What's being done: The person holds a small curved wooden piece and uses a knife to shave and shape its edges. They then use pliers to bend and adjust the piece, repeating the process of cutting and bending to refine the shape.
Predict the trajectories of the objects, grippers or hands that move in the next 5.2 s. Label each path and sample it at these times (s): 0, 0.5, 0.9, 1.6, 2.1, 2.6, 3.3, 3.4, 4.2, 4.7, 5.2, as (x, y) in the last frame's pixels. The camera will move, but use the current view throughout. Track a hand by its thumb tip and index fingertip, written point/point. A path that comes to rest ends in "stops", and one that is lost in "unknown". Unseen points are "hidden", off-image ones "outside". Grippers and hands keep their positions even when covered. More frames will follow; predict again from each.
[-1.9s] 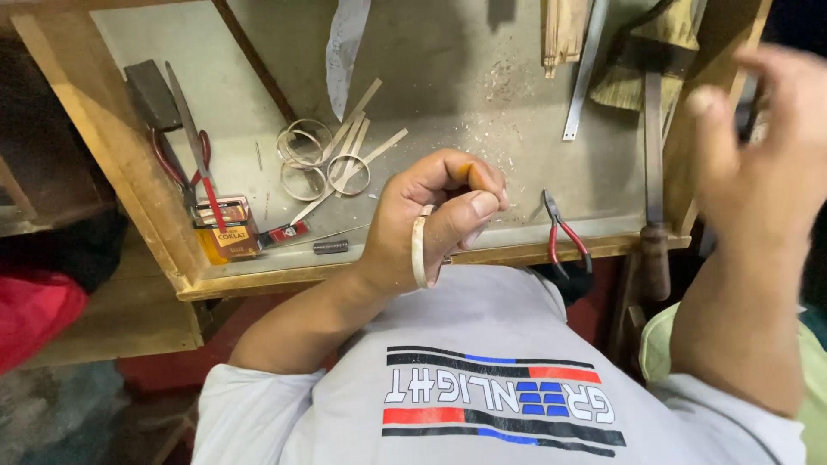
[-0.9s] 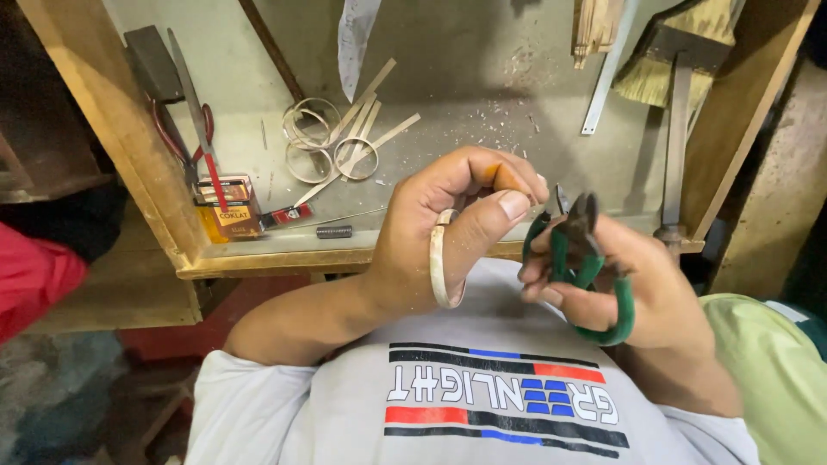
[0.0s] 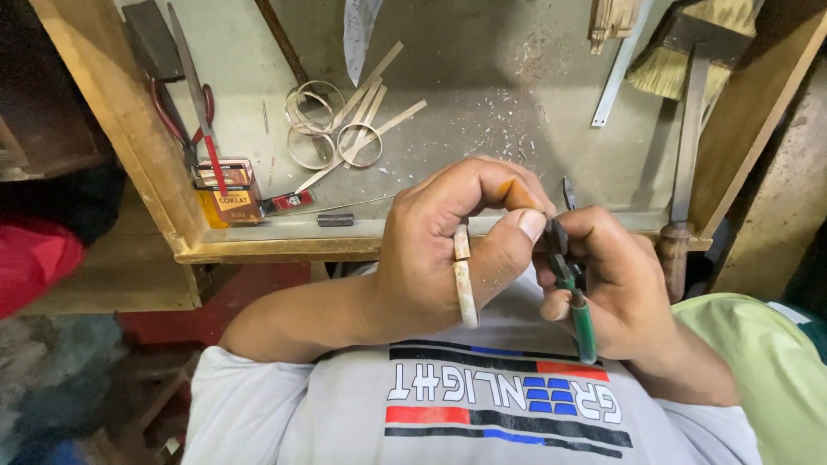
green-handled pliers: (566, 275) (568, 272) (569, 272) (564, 274) (564, 278) (565, 278) (565, 259) (562, 256) (576, 267) (574, 267) (569, 261)
pale curved bangle: (464, 276) (464, 273) (464, 275) (457, 277) (459, 281) (456, 281) (444, 256) (440, 254) (441, 261) (439, 257) (442, 253)
tiny clasp piece: (548, 221) (547, 218) (546, 219) (541, 224) (543, 229) (544, 232) (541, 201) (538, 197) (549, 207) (545, 206) (541, 203)
left hand: (532, 217)/(529, 223) (530, 215)/(526, 219) (529, 217)/(524, 220) (523, 221)/(523, 222) (526, 228)/(520, 227) (524, 236)/(519, 229) (524, 209)/(515, 207) (524, 204)/(508, 205) (532, 215)/(528, 208) (530, 216)/(522, 214) (526, 211)/(515, 214)
right hand: (544, 295)/(551, 250) (544, 295)/(554, 247) (545, 297)/(560, 249) (540, 300)/(560, 249) (542, 304)/(561, 252) (540, 308)/(560, 251) (535, 283)/(564, 231) (535, 283)/(561, 229) (550, 300)/(564, 232) (548, 302)/(566, 233) (540, 296)/(571, 229)

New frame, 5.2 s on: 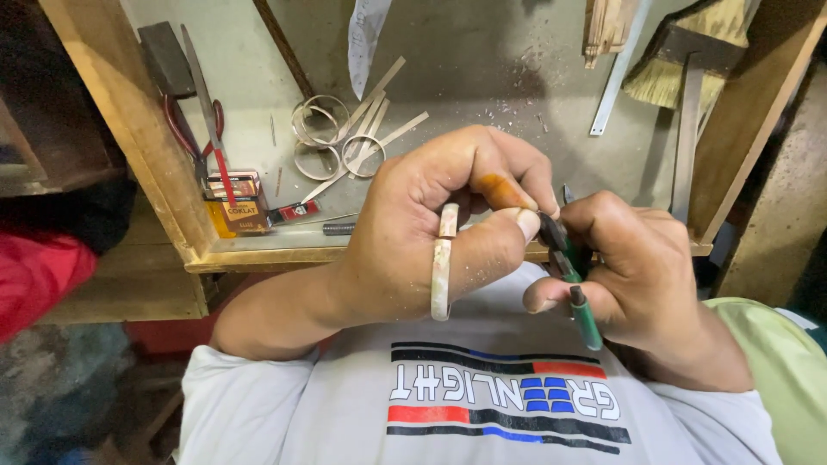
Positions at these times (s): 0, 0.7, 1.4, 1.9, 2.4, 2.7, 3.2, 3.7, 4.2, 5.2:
green-handled pliers: (567, 269) (566, 255) (611, 166) hidden hidden hidden hidden hidden hidden hidden
small red-handled pliers: (562, 208) (562, 208) (562, 208) (562, 208) (574, 220) (599, 203) (565, 255) (570, 259) stops
pale curved bangle: (442, 262) (447, 248) (452, 217) (406, 223) (422, 234) (433, 250) (455, 279) (461, 285) (465, 289) (456, 292)
tiny clasp piece: (538, 213) (537, 197) hidden hidden hidden (523, 210) (549, 228) (552, 234) stops
left hand: (521, 221)/(510, 224) (518, 210)/(507, 209) (463, 153)/(459, 165) (488, 178)/(492, 178) (497, 184)/(503, 184) (507, 203)/(514, 206) (525, 233)/(527, 228) (531, 241)/(532, 234) (531, 243)/(532, 236) (536, 243)/(539, 233)
right hand: (539, 302)/(569, 238) (534, 285)/(565, 236) (571, 179)/(637, 142) (699, 36)/(744, 16) (559, 242)/(589, 211) (613, 217)/(594, 206) (544, 258)/(541, 243) (544, 260)/(542, 247) (550, 260)/(544, 256) (555, 269)/(542, 261)

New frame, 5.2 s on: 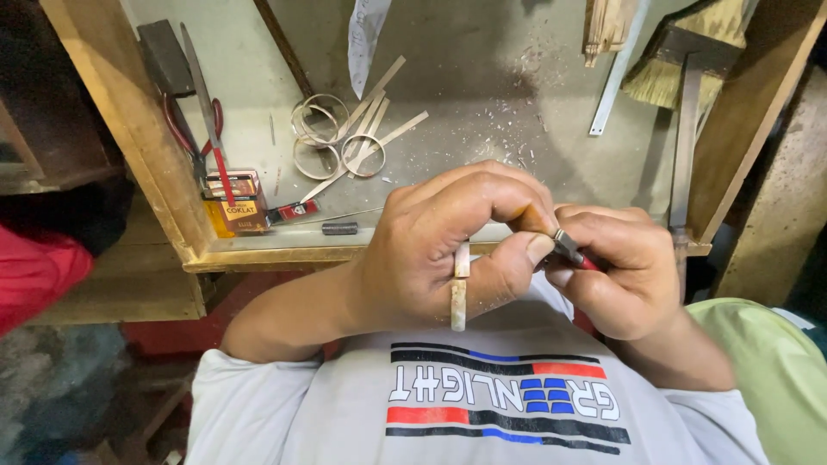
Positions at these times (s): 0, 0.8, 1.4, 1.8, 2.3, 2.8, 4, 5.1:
small red-handled pliers: (575, 254) (576, 262) (576, 278) (580, 272) (595, 252) (592, 215) (602, 230) (602, 230)
pale curved bangle: (459, 287) (457, 306) (465, 332) (471, 333) (439, 284) (429, 241) (421, 230) (455, 245)
tiny clasp piece: (557, 235) (559, 251) (559, 273) (568, 275) (556, 259) (547, 206) (540, 172) (570, 190)
left hand: (539, 237)/(542, 227) (546, 259)/(542, 242) (547, 281)/(542, 264) (564, 296)/(560, 261) (542, 274)/(542, 245) (536, 212)/(541, 208) (527, 178)/(532, 165) (559, 217)/(578, 155)
right hand: (555, 266)/(543, 258) (556, 263)/(542, 267) (560, 273)/(559, 288) (554, 273)/(556, 282) (570, 260)/(562, 251) (579, 247)/(597, 207) (683, 90)/(714, 76) (578, 211)/(581, 202)

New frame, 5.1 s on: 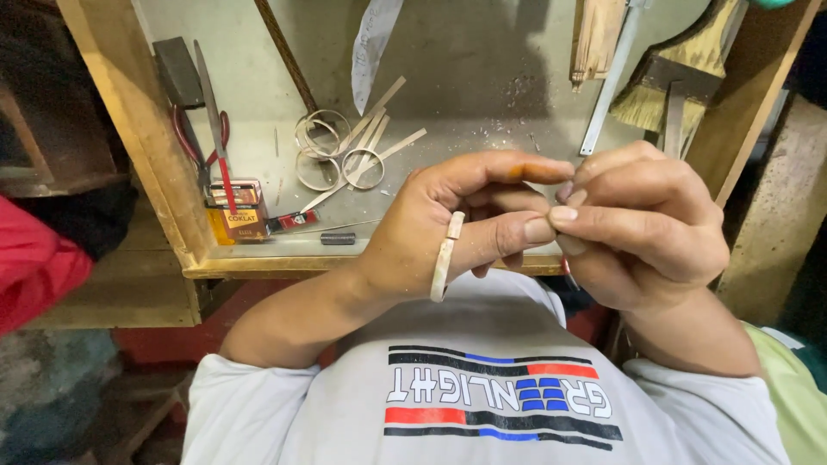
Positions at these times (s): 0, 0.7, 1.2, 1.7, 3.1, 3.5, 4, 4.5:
pale curved bangle: (446, 256) (491, 215) (527, 238) (516, 273) (532, 298) (537, 312) (529, 299) (509, 292)
tiny clasp piece: (553, 207) (495, 267) (524, 286) (553, 221) (550, 228) (546, 236) (535, 231) (542, 233)
left hand: (542, 231)/(561, 174) (508, 153)/(504, 111) (521, 220)/(542, 199) (521, 236)/(517, 228) (527, 264)/(519, 248) (525, 268)/(517, 264) (524, 280)/(510, 257) (527, 250)/(486, 246)
right hand: (561, 226)/(563, 218) (509, 262)/(504, 250) (540, 283)/(538, 273) (570, 219)/(580, 216) (569, 226)/(581, 224) (566, 236)/(576, 230) (559, 227)/(555, 225) (571, 247)/(578, 218)

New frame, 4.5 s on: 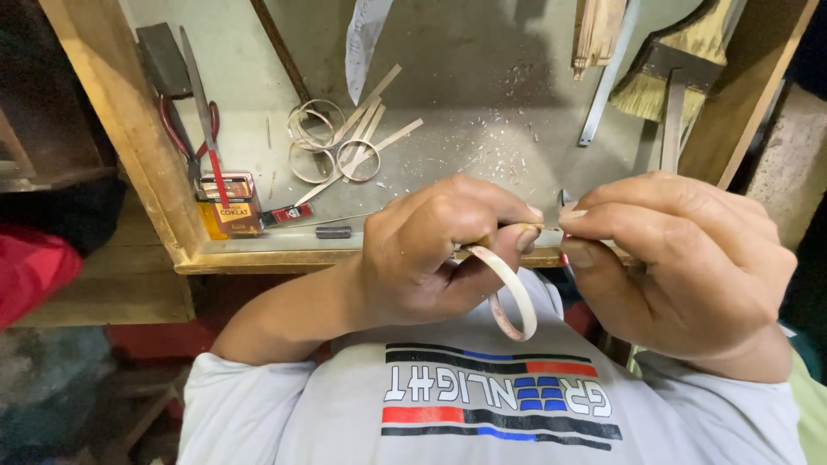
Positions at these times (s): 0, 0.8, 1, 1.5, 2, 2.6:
pale curved bangle: (509, 288) (523, 308) (510, 308) (506, 294) (524, 316) (520, 286)
tiny clasp piece: (544, 227) (532, 234) (540, 238) (551, 240) (547, 244) (534, 210)
left hand: (528, 244)/(486, 240) (522, 275)/(507, 262) (522, 262)/(492, 255) (537, 253)/(495, 247) (529, 276)/(506, 269) (517, 222)/(496, 243)
right hand: (574, 241)/(580, 211) (562, 227)/(562, 230) (564, 238)/(566, 219) (574, 240)/(586, 218) (571, 246)/(575, 236) (541, 317)/(560, 247)

